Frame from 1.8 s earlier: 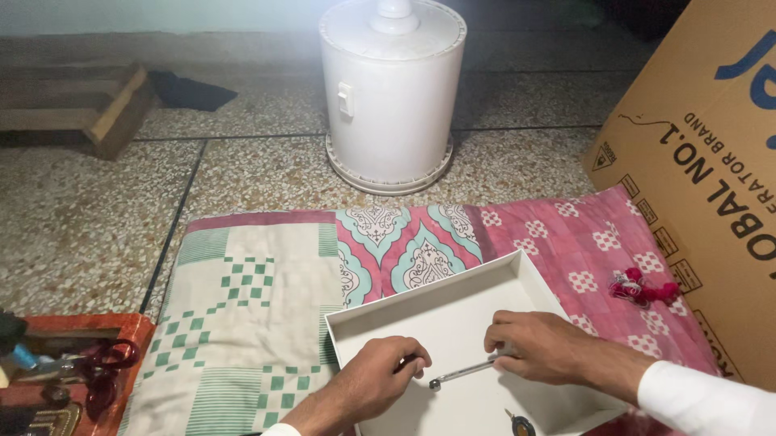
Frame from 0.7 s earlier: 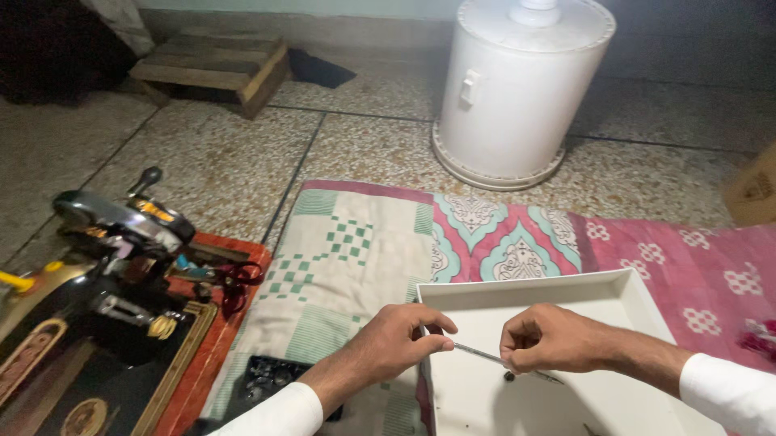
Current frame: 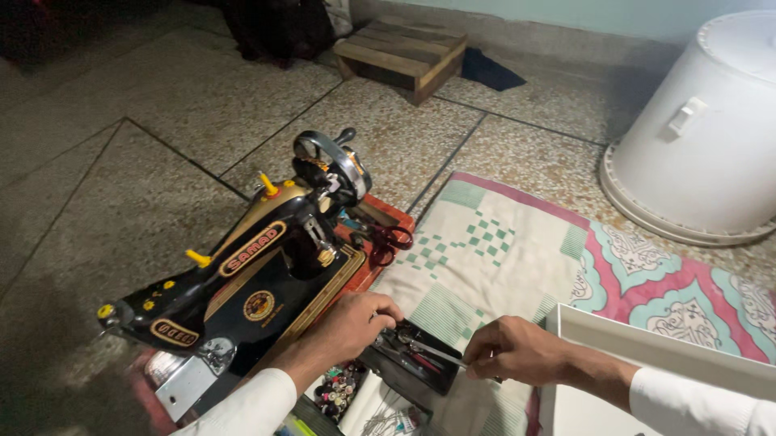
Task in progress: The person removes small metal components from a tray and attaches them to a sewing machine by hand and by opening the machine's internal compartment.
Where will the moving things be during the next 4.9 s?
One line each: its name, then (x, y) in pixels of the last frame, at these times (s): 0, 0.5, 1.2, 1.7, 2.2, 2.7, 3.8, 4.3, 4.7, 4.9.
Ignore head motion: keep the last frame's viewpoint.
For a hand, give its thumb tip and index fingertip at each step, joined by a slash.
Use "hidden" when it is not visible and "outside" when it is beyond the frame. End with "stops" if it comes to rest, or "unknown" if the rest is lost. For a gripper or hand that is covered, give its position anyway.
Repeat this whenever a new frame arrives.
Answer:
thin metal rod: (439, 354) (408, 340) (404, 351) (403, 353) (408, 349) (406, 345) (426, 368) stops
left hand: (395, 320)/(400, 317) (372, 323)/(372, 317) (371, 329)/(371, 325) (372, 330)/(370, 321) (376, 332)/(375, 327) (378, 336)/(376, 332) (394, 320)/(390, 318) (454, 338)/(449, 333) (492, 350)/(486, 346) (510, 354)/(504, 350)
right hand: (475, 373)/(474, 369) (439, 358)/(440, 356) (435, 366)/(436, 366) (434, 368)/(433, 370) (442, 354)/(440, 357) (441, 348)/(444, 350) (449, 343)/(449, 341) (514, 380)/(511, 377) (556, 399)/(548, 392) (569, 405)/(564, 397)

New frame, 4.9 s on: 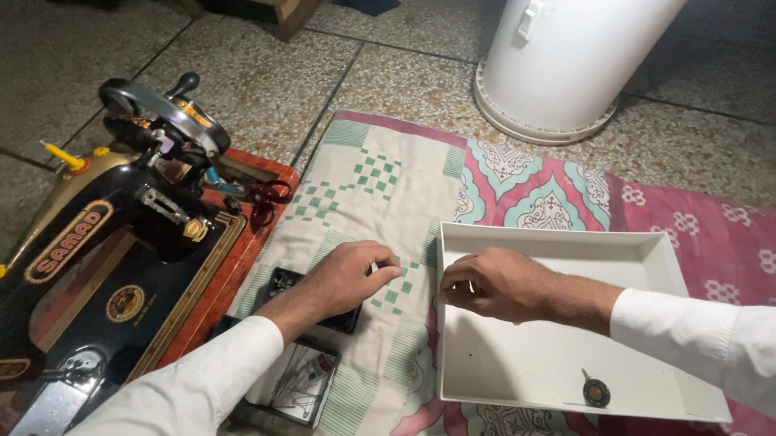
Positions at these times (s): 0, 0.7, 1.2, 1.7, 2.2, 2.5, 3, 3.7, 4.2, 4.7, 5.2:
small round metal piece: (518, 319) (518, 319) (518, 319) (526, 326) hidden hidden hidden (500, 339) stops
dark round disc with a metal stem: (595, 392) (595, 392) (595, 392) (595, 392) (595, 392) (595, 392) (603, 392) (615, 366) stops
thin sewing needle: (575, 405) (575, 405) (575, 405) (575, 405) (575, 405) (575, 405) (575, 405) hidden hidden hidden (561, 321)
left hand: (396, 272)/(394, 270) (500, 287)/(497, 285) (513, 306)/(513, 301) (515, 327)/(525, 317) (515, 324)/(524, 318) (520, 325)/(525, 321) (509, 329)/(514, 328) (581, 410)/(570, 401) (591, 403)/(575, 383) (561, 381)/(555, 373) (550, 325)/(536, 321)
right hand: (450, 302)/(448, 296) (524, 316)/(526, 315) (578, 341)/(572, 339) (575, 343)/(565, 337) (577, 342)/(567, 338) (582, 344)/(571, 337) (611, 410)/(621, 384) (621, 347)/(630, 339) (632, 349)/(637, 350) (632, 356)/(637, 355) (605, 344)/(599, 342)

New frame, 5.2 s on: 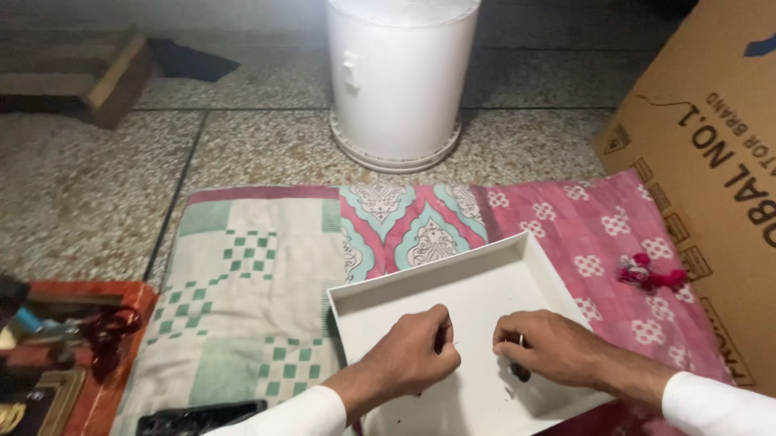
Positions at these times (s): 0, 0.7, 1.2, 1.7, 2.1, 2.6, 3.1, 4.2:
thin sewing needle: (457, 343) (264, 431) hidden hidden hidden hidden hidden hidden
left hand: (448, 352)/(437, 350) outside/(263, 427) outside outside outside outside/(225, 433) (338, 380)/(344, 358) (422, 383)/(426, 374)
right hand: (501, 348)/(499, 346) (282, 411)/(296, 399) outside outside outside (296, 395)/(289, 390) (415, 357)/(412, 350) (524, 385)/(525, 374)

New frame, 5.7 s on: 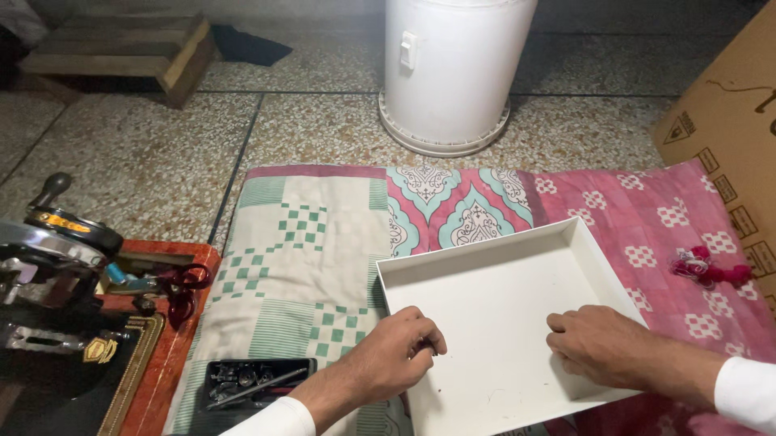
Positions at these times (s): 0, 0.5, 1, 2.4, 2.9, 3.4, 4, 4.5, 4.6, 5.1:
left hand: (425, 352)/(436, 355) (435, 347)/(440, 350) (419, 349)/(426, 348) (239, 408)/(241, 398) outside outside outside outside outside (239, 387)/(236, 378)
right hand: (563, 363)/(563, 351) (570, 370)/(574, 365) (578, 386)/(574, 374) (311, 378)/(289, 376) outside/(206, 425) (192, 433)/(197, 420) outside/(201, 431) (206, 423)/(208, 413) (219, 415)/(221, 408) (258, 375)/(259, 370)

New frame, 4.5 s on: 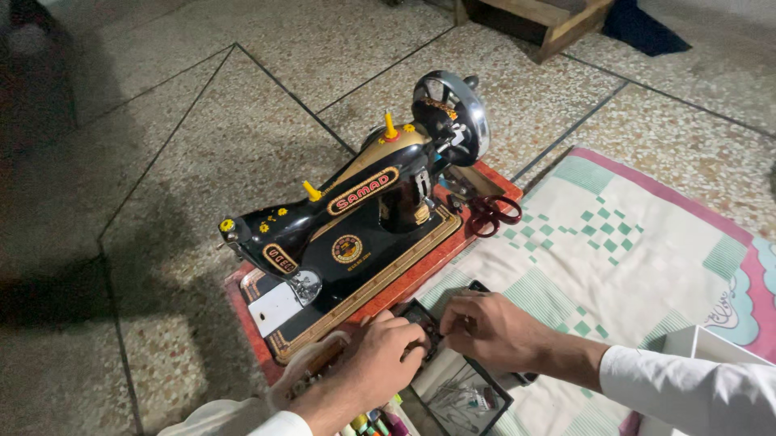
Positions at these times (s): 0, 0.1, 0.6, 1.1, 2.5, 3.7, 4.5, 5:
left hand: (421, 350)/(418, 347) (430, 344)/(428, 337) (496, 339)/(494, 329) (520, 343)/(516, 345) (500, 325)/(501, 322) (647, 395)/(643, 394) (656, 404)/(652, 403) (643, 392)/(647, 375)
right hand: (451, 341)/(451, 334) (462, 343)/(461, 338) (514, 343)/(511, 337) (535, 354)/(534, 343) (530, 344)/(532, 335) outside outside (721, 429)/(716, 402)

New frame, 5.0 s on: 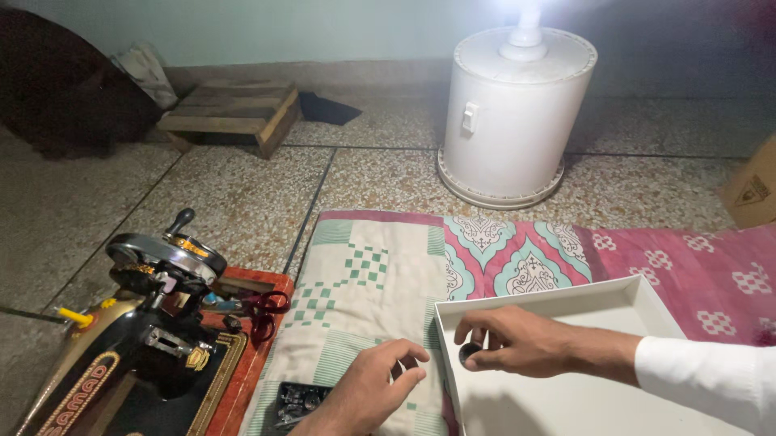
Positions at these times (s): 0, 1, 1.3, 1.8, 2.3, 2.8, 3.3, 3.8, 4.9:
dark round disc with a metal stem: (470, 355) (335, 381) (331, 387) (338, 395) (342, 397) (344, 403) hidden hidden hidden
left hand: (422, 374)/(423, 357) (330, 392)/(327, 377) (314, 388)/(321, 379) (314, 392)/(317, 390) (319, 395)/(321, 394) (304, 389)/(306, 384) (311, 396)/(314, 394) (316, 400)/(318, 401) (320, 399)/(320, 405)
right hand: (469, 364)/(466, 345) (356, 388)/(344, 371) (354, 396)/(334, 371) (368, 403)/(338, 390) (366, 405)/(334, 393) (371, 410)/(341, 397) (369, 411)/(343, 399) (365, 410)/(350, 398) (354, 410)/(368, 395)

